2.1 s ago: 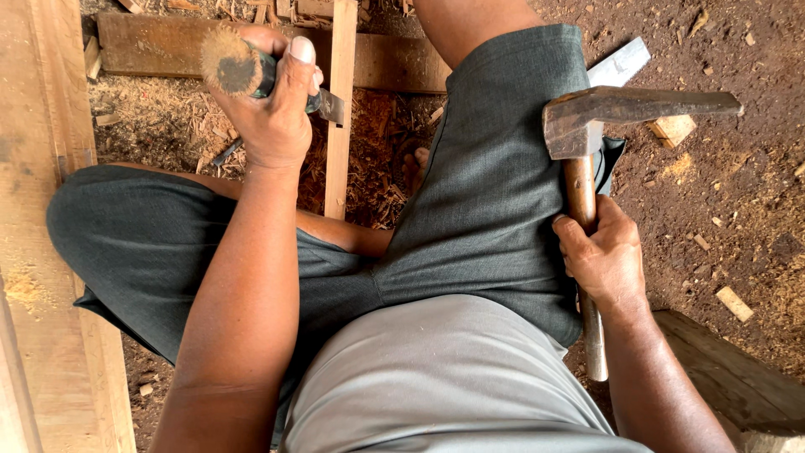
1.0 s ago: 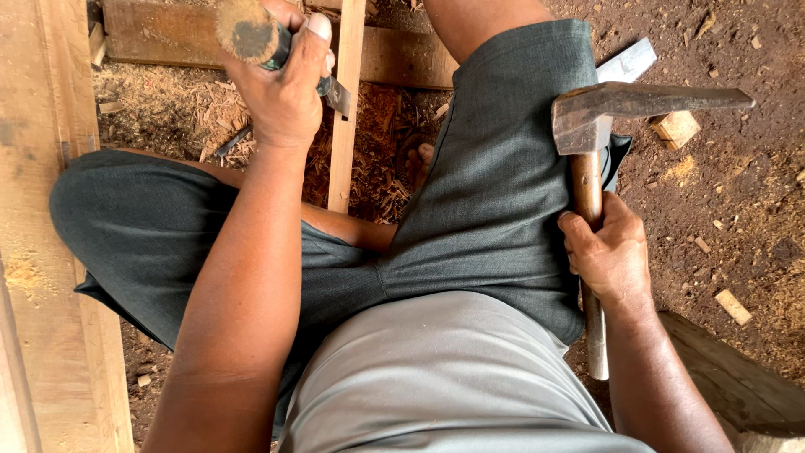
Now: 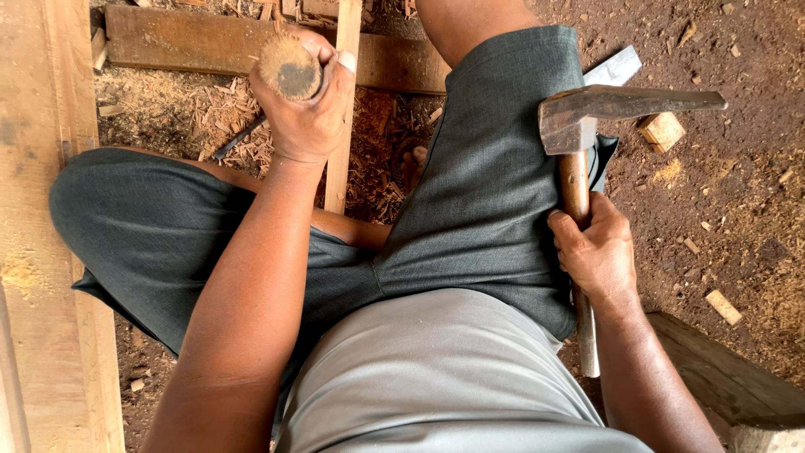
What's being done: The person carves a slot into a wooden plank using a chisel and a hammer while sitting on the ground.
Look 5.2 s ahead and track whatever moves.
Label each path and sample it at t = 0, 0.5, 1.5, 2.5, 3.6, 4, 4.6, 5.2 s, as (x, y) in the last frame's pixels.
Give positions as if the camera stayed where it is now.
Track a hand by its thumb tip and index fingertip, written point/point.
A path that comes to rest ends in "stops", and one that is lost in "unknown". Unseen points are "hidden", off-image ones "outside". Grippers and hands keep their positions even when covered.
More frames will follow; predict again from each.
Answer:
wooden-handled chisel with green band: (299, 76) (294, 74) hidden hidden (257, 24) (251, 31) (278, 47) hidden
adze-style hammer with wooden handle: (574, 179) (573, 177) (405, 93) (393, 103) (552, 147) (551, 147) (498, 118) (366, 86)
left hand: (344, 59)/(318, 56) (335, 59)/(293, 45) (345, 66)/(331, 52) (365, 65)/(354, 59) outside/(300, 29) (302, 3)/(302, 24) (323, 20)/(309, 42) (340, 51)/(324, 35)
right hand: (554, 215)/(565, 219) (553, 213)/(566, 219) (435, 159)/(472, 123) (431, 150)/(459, 128) (541, 186)/(557, 189) (542, 188)/(558, 188) (480, 160)/(512, 153) (409, 132)/(430, 111)

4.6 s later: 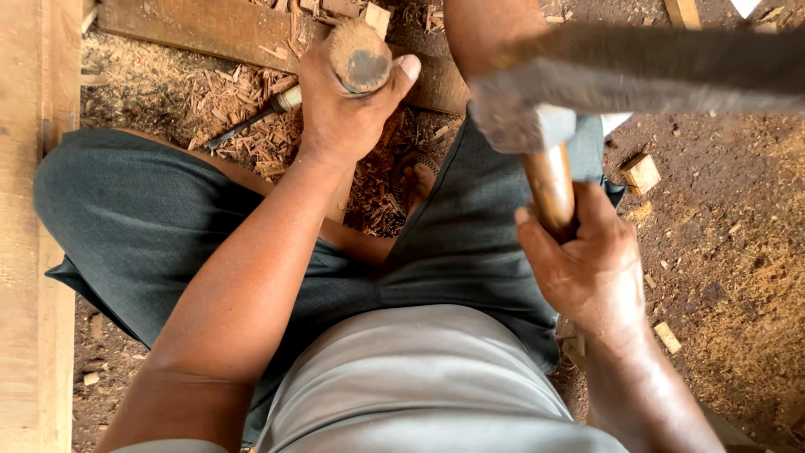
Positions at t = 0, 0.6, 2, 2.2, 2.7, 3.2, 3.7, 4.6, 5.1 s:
wooden-handled chisel with green band: (358, 70) hidden (342, 49) (370, 72) (385, 103) (373, 84) (362, 66) (301, 41) (340, 70)
adze-style hammer with wooden handle: (550, 182) (440, 129) (548, 179) (542, 181) (465, 133) (464, 129) (510, 171) (574, 191) (568, 197)
left hand: (411, 58)/(388, 72) (409, 84)/(396, 66) (396, 49)/(375, 45) (422, 93)/(398, 72) (436, 121)/(426, 72) (430, 123)/(414, 57) (404, 82)/(385, 59) (354, 42)/(332, 46) (398, 88)/(375, 88)
right hand: (525, 216)/(554, 216) (470, 179)/(495, 165) (533, 218)/(546, 218) (527, 214)/(541, 212) (488, 181)/(513, 169) (492, 190)/(513, 173) (508, 211)/(528, 203) (556, 231)/(559, 231) (549, 235)/(551, 232)

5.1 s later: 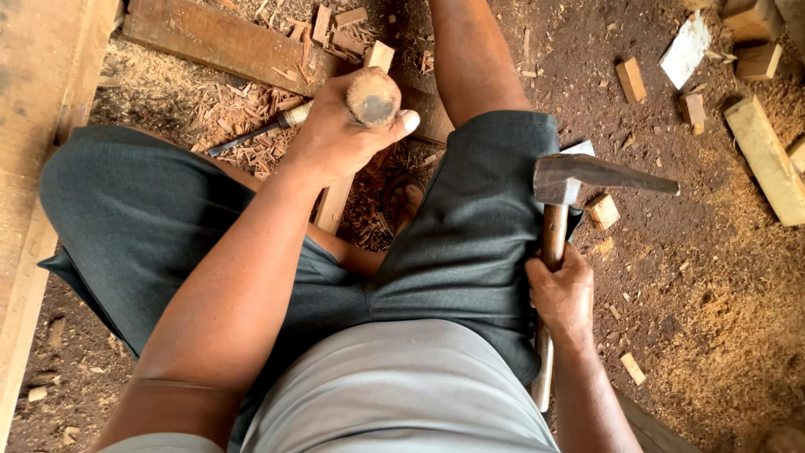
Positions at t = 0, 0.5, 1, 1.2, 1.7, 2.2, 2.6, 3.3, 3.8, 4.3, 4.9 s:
wooden-handled chisel with green band: (369, 101) (366, 123) (345, 97) (335, 85) (308, 50) (343, 50) (359, 60) (390, 107) hidden hidden (356, 78)
adze-style hammer with wooden handle: (555, 228) (536, 213) (466, 184) (434, 179) (567, 216) (555, 211) (549, 209) (511, 205) (458, 170) (452, 184) (547, 240)
left hand: (419, 121)/(398, 119) (415, 146)/(392, 129) (418, 155)/(396, 87) (414, 149)/(406, 100) (363, 54)/(340, 57) (394, 61)/(382, 59) (408, 70)/(391, 67) (435, 123)/(417, 110) (426, 131)/(420, 109) (419, 149)/(412, 125) (404, 94)/(381, 96)
right hand: (537, 262)/(539, 258) (520, 242)/(534, 241) (480, 222)/(498, 208) (463, 215)/(478, 200) (543, 242)/(553, 238) (535, 241)/(542, 240) (531, 241)/(538, 241) (496, 234)/(520, 221) (479, 215)/(498, 197) (472, 227)/(490, 215) (527, 268)/(535, 261)

